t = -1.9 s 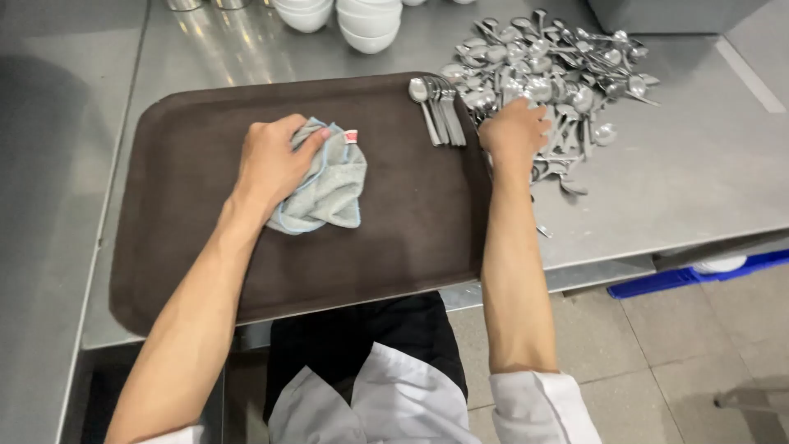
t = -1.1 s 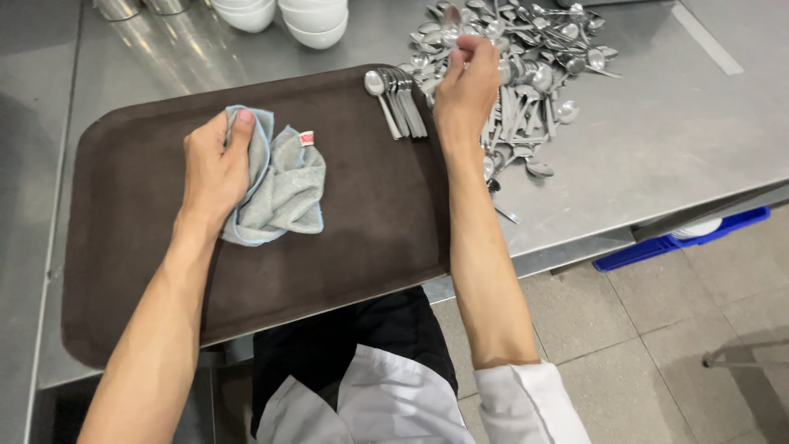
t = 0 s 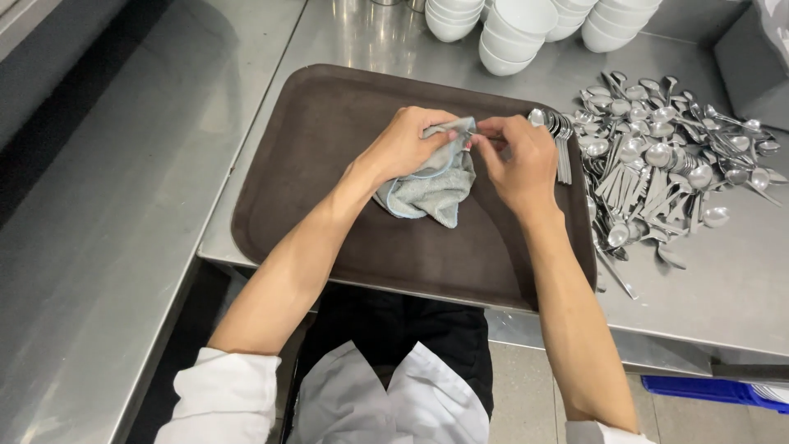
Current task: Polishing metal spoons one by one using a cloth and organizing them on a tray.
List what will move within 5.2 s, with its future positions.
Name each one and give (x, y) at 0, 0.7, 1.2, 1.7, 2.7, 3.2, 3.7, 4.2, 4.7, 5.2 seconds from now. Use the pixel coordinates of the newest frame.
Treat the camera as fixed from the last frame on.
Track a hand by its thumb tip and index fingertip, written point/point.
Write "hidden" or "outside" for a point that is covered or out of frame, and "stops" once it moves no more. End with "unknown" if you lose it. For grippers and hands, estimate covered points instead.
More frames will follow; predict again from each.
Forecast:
small metal spoon: (477, 134) (478, 133) (477, 122) (482, 140) (442, 132) (540, 135) (544, 130) hidden hidden hidden
left hand: (461, 132)/(469, 127) (467, 124)/(435, 154) (456, 112)/(439, 136) (471, 156)/(470, 164) (437, 88)/(408, 119) (477, 107)/(466, 91) (546, 132)/(531, 132) (547, 133)/(532, 131) (540, 136)/(546, 134) (545, 137)/(548, 132)
right hand: (473, 134)/(481, 130) (475, 132)/(485, 133) (497, 122)/(495, 120) (496, 119)/(501, 109) (454, 153)/(455, 151) (542, 149)/(547, 149) (541, 162)/(542, 155) (541, 161)/(545, 154) (549, 163)/(548, 155) (551, 164)/(549, 155)

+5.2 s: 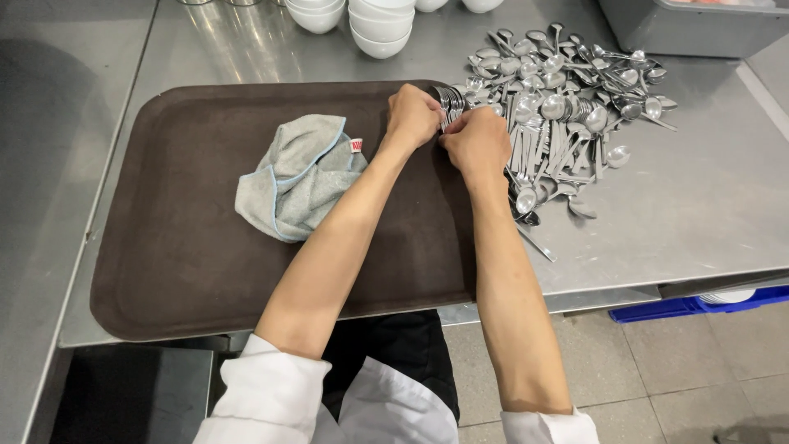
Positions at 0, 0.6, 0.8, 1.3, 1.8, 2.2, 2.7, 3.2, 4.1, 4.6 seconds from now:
grey cloth with blue trim: (298, 176) (298, 176) (298, 176) (298, 176) (298, 176) (298, 176) (307, 185) (302, 195) (291, 202) (291, 201)
small metal spoon: hidden hidden hidden hidden hidden (514, 119) (439, 83) (355, 133) (351, 128) (349, 124)
left hand: (440, 115)/(442, 109) (437, 115)/(438, 107) (439, 113)/(438, 104) (439, 116)/(436, 101) (436, 99)/(429, 113) (369, 107)/(352, 89) (297, 98)/(285, 117) (336, 138)/(336, 143) (343, 135)/(348, 122) (331, 127)/(344, 120)
right hand: (450, 142)/(446, 133) (440, 148)/(456, 130) (448, 171)/(447, 131) (444, 158)/(438, 137) (511, 138)/(535, 119) (508, 132)/(505, 137) (438, 80)/(436, 74) (352, 134)/(358, 132) (353, 131)/(350, 130) (365, 124)/(361, 117)

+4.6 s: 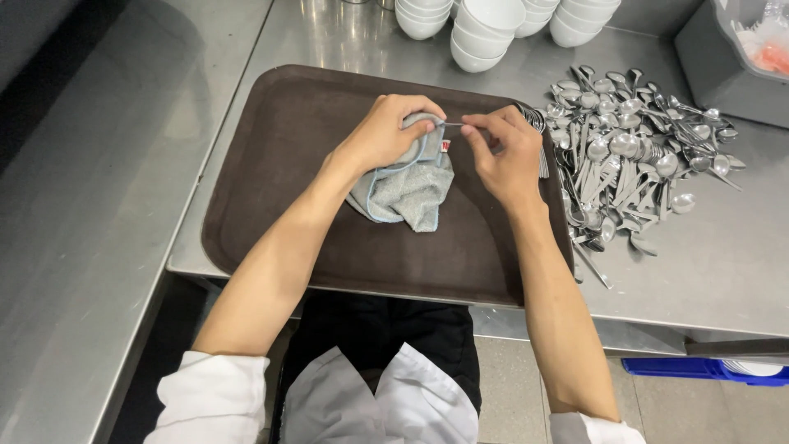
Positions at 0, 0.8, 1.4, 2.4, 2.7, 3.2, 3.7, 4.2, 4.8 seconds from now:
grey cloth with blue trim: (407, 179) (409, 175) (405, 154) (402, 162) (416, 197) (408, 169) (414, 175) (403, 170) (414, 177)
small metal spoon: (451, 123) (458, 112) (414, 125) (417, 114) (465, 137) (423, 118) (427, 110) (419, 128) (497, 123)
left hand: (435, 123)/(447, 119) (440, 115)/(442, 113) (406, 74)/(404, 101) (409, 82)/(408, 83) (443, 175)/(442, 168) (404, 69)/(391, 103) (429, 93)/(435, 104) (405, 91)/(405, 91) (423, 123)/(417, 118)
right hand: (465, 126)/(464, 119) (500, 104)/(510, 94) (412, 160)/(418, 155) (440, 149)/(433, 133) (488, 112)/(490, 97) (446, 145)/(439, 137) (423, 152)/(432, 139) (428, 169)/(428, 140) (500, 148)/(501, 144)

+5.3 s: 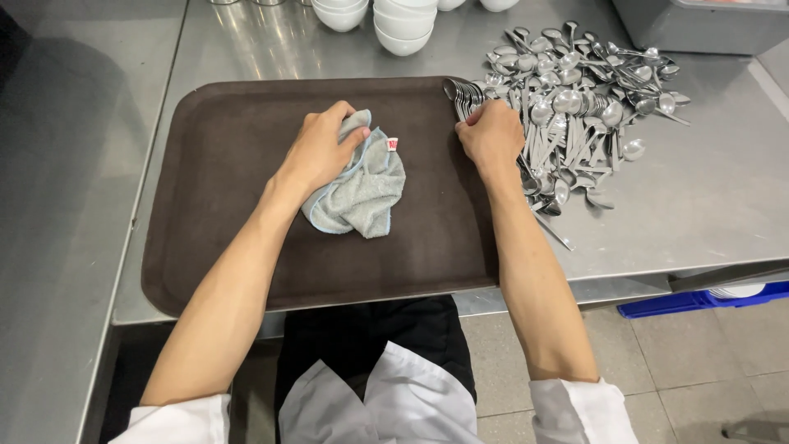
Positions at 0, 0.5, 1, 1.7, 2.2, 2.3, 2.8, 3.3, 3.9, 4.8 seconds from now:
small metal spoon: hidden hidden hidden (536, 96) (382, 127) (379, 132) (394, 117) (391, 124) stops
left hand: (365, 137)/(356, 129) (365, 134)/(358, 127) (358, 119)/(356, 120) (339, 102)/(326, 134) (340, 86)/(351, 83) (357, 102)/(365, 99) (370, 120)/(374, 122) (382, 130)/(385, 123) (374, 124)/(382, 117) (369, 127)/(362, 140)
right hand: (463, 129)/(468, 124) (465, 131)/(468, 126) (505, 123)/(525, 109) (533, 100)/(535, 103) (383, 133)/(377, 124) (382, 141)/(373, 131) (387, 122)/(397, 119) (383, 127)/(390, 124) (393, 117)/(394, 113) (392, 119)/(393, 119)

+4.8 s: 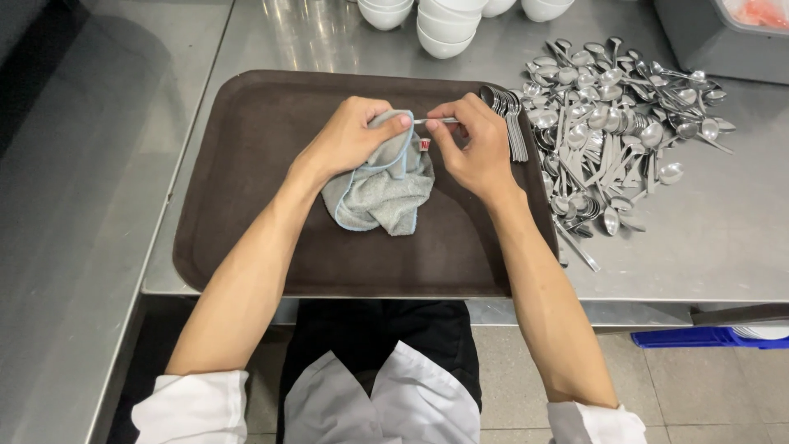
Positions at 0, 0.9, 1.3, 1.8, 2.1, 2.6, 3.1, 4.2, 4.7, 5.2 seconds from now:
grey cloth with blue trim: (383, 181) (384, 179) (390, 193) (383, 163) (380, 161) (390, 178) (381, 160) (385, 173) (386, 179) (373, 162)
small metal spoon: (422, 121) (425, 113) (428, 124) (421, 100) (380, 122) (411, 79) (395, 105) (431, 102) (425, 112) (402, 109)
left hand: (403, 124)/(394, 137) (403, 121)/(407, 121) (426, 139)/(423, 149) (382, 74)/(389, 72) (358, 68)/(351, 106) (418, 105)/(410, 121) (379, 72)/(374, 65) (410, 111)/(407, 103) (410, 128)/(406, 124) (369, 67)/(372, 64)
right hand: (427, 118)/(429, 118) (464, 103)/(467, 82) (435, 112)/(441, 95) (455, 113)/(454, 113) (388, 159)/(389, 138) (405, 133)/(433, 121) (416, 139)/(407, 119) (480, 88)/(484, 79) (470, 90)/(478, 78) (429, 133)/(419, 118)

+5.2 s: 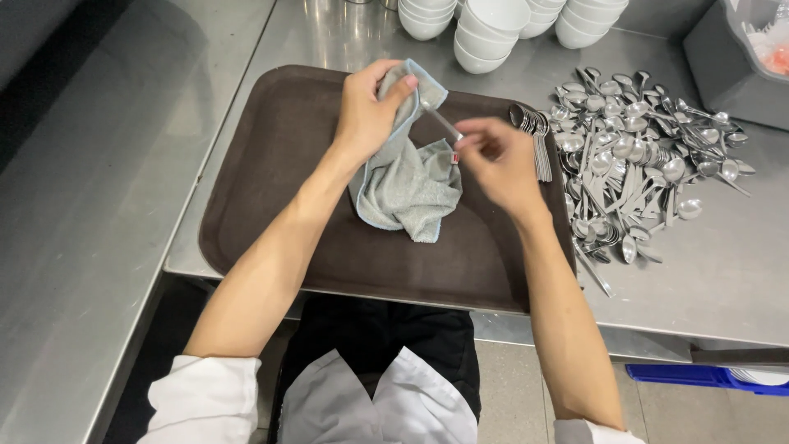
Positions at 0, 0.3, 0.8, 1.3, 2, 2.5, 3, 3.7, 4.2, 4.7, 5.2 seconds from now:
grey cloth with blue trim: (404, 166) (409, 172) (409, 169) (411, 170) (408, 181) (409, 173) (419, 186) (416, 184) (414, 186) (413, 184) (412, 177)
small metal spoon: (439, 118) (425, 133) (520, 132) (519, 135) hidden hidden hidden hidden hidden hidden hidden
small metal spoon: hidden hidden hidden hidden (592, 138) (543, 107) (487, 121) (478, 121) (477, 121) (477, 118) (423, 111)
left hand: (413, 75)/(415, 72) (412, 80)/(417, 91) (397, 70)/(383, 101) (404, 75)/(387, 105) (402, 87)/(379, 119) (409, 85)/(424, 89) (456, 130)/(465, 129) (457, 135)/(450, 127) (446, 132)/(446, 134) (449, 129)/(443, 138) (413, 80)/(425, 80)
right hand: (462, 144)/(455, 129) (431, 166)/(435, 169) (531, 166)/(520, 161) (529, 151)/(537, 154) (580, 146)/(574, 161) (543, 102)/(547, 107) (487, 117)/(488, 120) (504, 115)/(508, 112) (523, 108)/(526, 110) (523, 108)/(530, 111) (425, 158)/(436, 169)

